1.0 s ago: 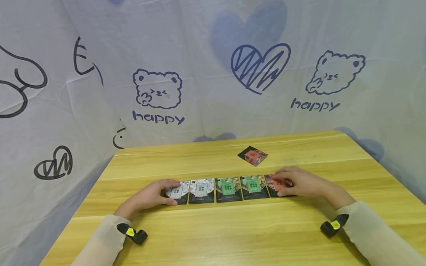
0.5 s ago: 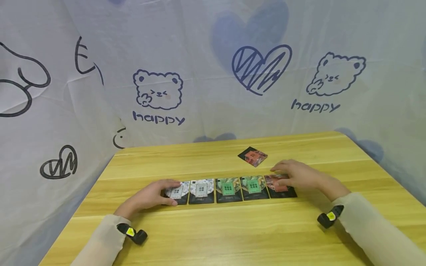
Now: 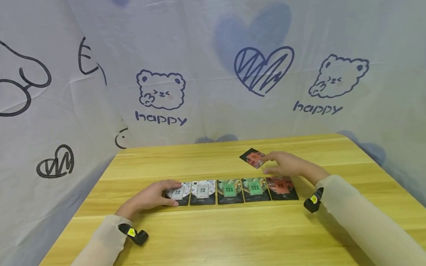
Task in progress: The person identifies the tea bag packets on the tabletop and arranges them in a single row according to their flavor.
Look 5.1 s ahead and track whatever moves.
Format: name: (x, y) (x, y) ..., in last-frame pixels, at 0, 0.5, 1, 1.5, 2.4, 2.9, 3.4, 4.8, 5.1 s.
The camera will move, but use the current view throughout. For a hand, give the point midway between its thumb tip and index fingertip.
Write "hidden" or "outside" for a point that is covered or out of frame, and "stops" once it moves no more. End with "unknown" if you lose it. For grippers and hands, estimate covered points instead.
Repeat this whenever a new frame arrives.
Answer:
red and black tea bag packet: (254, 158) (254, 158) (254, 157) (255, 158) (259, 160) (263, 164) (267, 164) (288, 168) (292, 168)
right hand: (257, 164) (249, 158) (250, 159) (251, 157) (254, 158) (254, 160) (260, 159) (277, 162) (280, 164)

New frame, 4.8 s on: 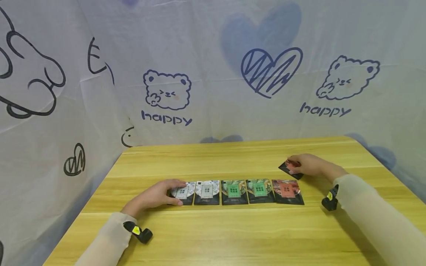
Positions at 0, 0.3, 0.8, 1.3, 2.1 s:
red and black tea bag packet: (294, 168) (297, 169) (307, 173) (314, 177) (318, 187)
right hand: (282, 163) (285, 165) (293, 168) (298, 172) (299, 183)

